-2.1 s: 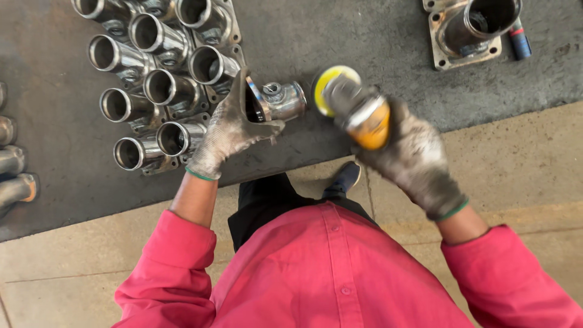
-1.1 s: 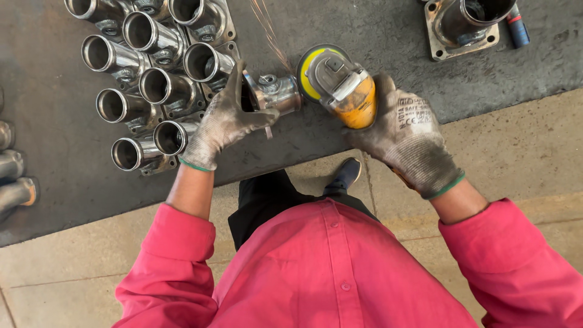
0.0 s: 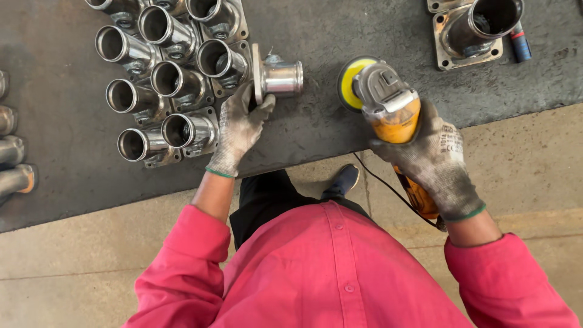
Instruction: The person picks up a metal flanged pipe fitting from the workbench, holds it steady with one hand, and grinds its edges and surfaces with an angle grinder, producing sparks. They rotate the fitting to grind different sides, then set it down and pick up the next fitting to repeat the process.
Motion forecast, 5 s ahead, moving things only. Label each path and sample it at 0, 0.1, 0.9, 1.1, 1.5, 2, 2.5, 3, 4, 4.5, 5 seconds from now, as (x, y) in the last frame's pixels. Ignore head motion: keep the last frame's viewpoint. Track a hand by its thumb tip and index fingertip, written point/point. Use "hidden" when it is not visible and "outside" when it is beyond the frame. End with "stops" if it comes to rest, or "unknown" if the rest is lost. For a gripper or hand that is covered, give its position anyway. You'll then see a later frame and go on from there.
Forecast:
yellow angle grinder: (394, 120) (386, 114) (364, 90) (364, 91) (360, 110) (367, 134) (386, 106) (370, 82) (359, 136) (397, 109) (374, 79)
steel flanged pipe fitting: (276, 77) (281, 82) (284, 81) (283, 81) (283, 74) (282, 63) (289, 78) (288, 79) (290, 70) (290, 70) (292, 76)
left hand: (276, 97)/(270, 85) (281, 106)/(273, 95) (288, 102)/(275, 93) (289, 99)/(275, 85) (287, 89)/(274, 87) (286, 92)/(276, 52) (291, 103)/(278, 85) (291, 107)/(277, 89) (288, 89)/(280, 82) (283, 75)/(279, 81) (288, 78)/(282, 93)
right hand: (370, 147)/(402, 103) (366, 144)/(399, 101) (350, 118)/(379, 72) (351, 120)/(379, 72) (352, 138)/(382, 96) (354, 160)/(378, 116) (367, 134)/(400, 87) (356, 110)/(388, 63) (359, 157)/(380, 114) (377, 140)/(411, 95) (362, 108)/(388, 55)

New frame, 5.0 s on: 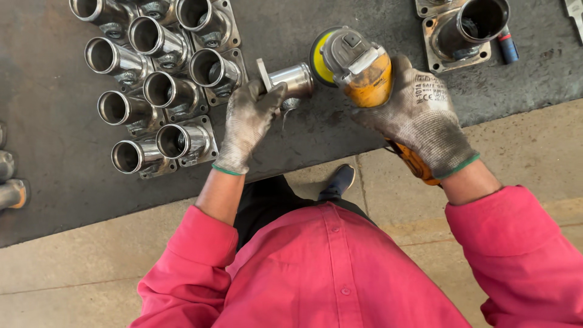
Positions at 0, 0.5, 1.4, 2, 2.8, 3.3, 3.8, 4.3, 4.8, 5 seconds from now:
yellow angle grinder: (367, 86) (364, 84) (366, 85) (362, 112) (382, 105) (368, 88) (350, 134) (386, 127) (388, 130) (377, 122)
steel flanged pipe fitting: (286, 84) (288, 85) (289, 85) (285, 81) (289, 80) (289, 80) (286, 70) (285, 66) (288, 86) (285, 89)
left hand: (282, 86)/(276, 101) (287, 91)/(279, 103) (291, 93)/(281, 101) (282, 84)/(271, 103) (281, 78)/(277, 84) (283, 80)/(276, 88) (273, 55)/(268, 71) (276, 52)/(269, 71) (259, 82)/(269, 78) (259, 83)/(271, 79)
right hand: (356, 115)/(380, 62) (353, 114)/(387, 65) (353, 117)/(388, 64) (354, 134)/(388, 92) (365, 135)/(396, 90) (354, 118)/(385, 68) (346, 148)/(369, 109) (369, 154)/(399, 113) (366, 147)/(380, 108) (355, 145)/(367, 106)

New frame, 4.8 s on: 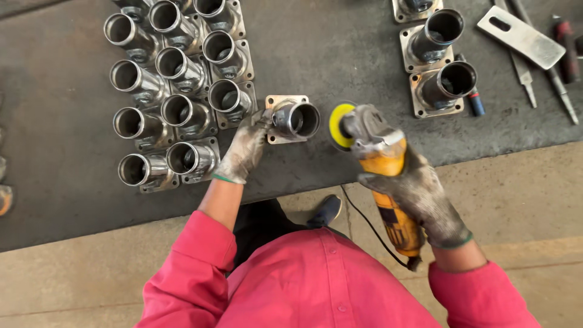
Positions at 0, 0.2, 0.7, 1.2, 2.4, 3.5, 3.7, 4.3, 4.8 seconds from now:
yellow angle grinder: (383, 164) (373, 157) (352, 159) (373, 169) (370, 173) (355, 190) (327, 194) (356, 155) (362, 178)
right hand: (363, 178)/(375, 145) (354, 175)/(364, 143) (329, 184)/(343, 146) (360, 192)/(381, 147) (357, 199)/(374, 149) (344, 208)/(337, 177) (320, 223)/(331, 179) (343, 183)/(355, 134) (350, 198)/(365, 144)

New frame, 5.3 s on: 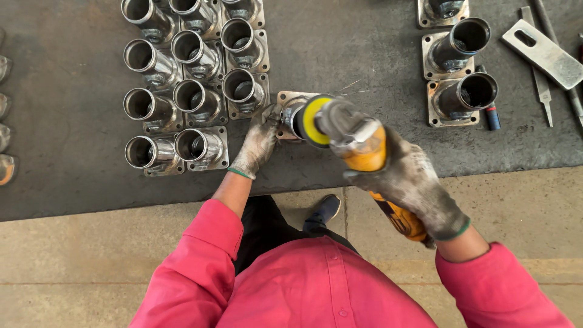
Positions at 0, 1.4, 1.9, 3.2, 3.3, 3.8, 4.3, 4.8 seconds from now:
yellow angle grinder: (366, 153) (412, 140) (416, 140) (411, 138) (407, 141) (382, 168) (386, 171) (406, 167)
steel flanged pipe fitting: (295, 117) (307, 128) (307, 126) (315, 145) (314, 142) (309, 148) (309, 150) (305, 146)
left hand: (279, 109)/(286, 107) (320, 124)/(301, 96) (290, 116)/(288, 106) (286, 119)/(304, 113) (284, 115)/(302, 110) (283, 117)/(304, 115) (280, 122)/(303, 119) (273, 120)/(295, 115)
right hand: (348, 180)/(364, 135) (428, 142)/(395, 119) (429, 141)/(394, 123) (423, 137)/(392, 123) (408, 144)/(391, 128) (357, 188)/(385, 135) (361, 191)/(388, 142) (381, 188)/(407, 147)

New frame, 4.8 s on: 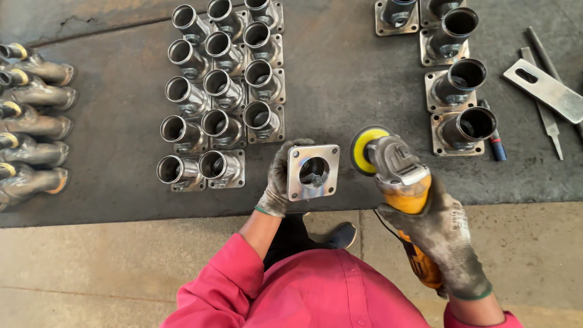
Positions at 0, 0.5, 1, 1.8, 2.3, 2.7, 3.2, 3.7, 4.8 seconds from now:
yellow angle grinder: (405, 193) (379, 198) (377, 200) (411, 174) (369, 225) (347, 229) (352, 237) (382, 235) (402, 211)
steel flanged pipe fitting: (313, 171) (316, 177) (321, 193) (319, 192) (310, 158) (312, 152) (316, 141) (310, 141) (298, 150)
left hand: (285, 147)/(305, 142) (300, 145)/(319, 143) (329, 201)/(330, 168) (303, 163)/(313, 164) (298, 148)/(301, 137) (283, 135)/(300, 130) (283, 121)/(305, 116) (275, 121)/(297, 114) (268, 127)/(296, 118)
right hand: (381, 212)/(406, 175) (357, 221)/(381, 172) (359, 220)/(387, 171) (445, 154)/(411, 144) (349, 250)/(368, 200) (330, 251)/(353, 196) (337, 262)/(351, 202) (360, 252)/(380, 202) (373, 231)/(407, 190)

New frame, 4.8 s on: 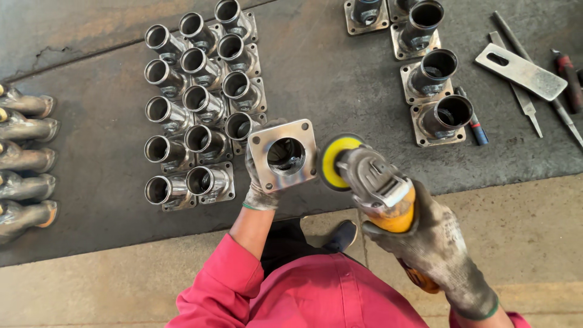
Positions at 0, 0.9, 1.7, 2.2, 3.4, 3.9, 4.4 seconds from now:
yellow angle grinder: (389, 206) (404, 201) (403, 157) (402, 159) stops
steel flanged pipe fitting: (283, 156) (281, 152) (264, 179) (259, 171) (255, 185) (260, 169) (256, 172)
left hand: (251, 136)/(278, 124) (251, 139)/(265, 123) (266, 187)/(265, 155) (256, 181)/(256, 152) (252, 186)/(245, 155) (261, 180)/(253, 145) (290, 133)/(280, 101)
right hand: (363, 229)/(392, 184) (387, 216)/(392, 186) (418, 155)/(388, 144) (417, 156)/(389, 144) (416, 156)/(386, 140) (415, 158)/(385, 143) (411, 162)/(384, 149)

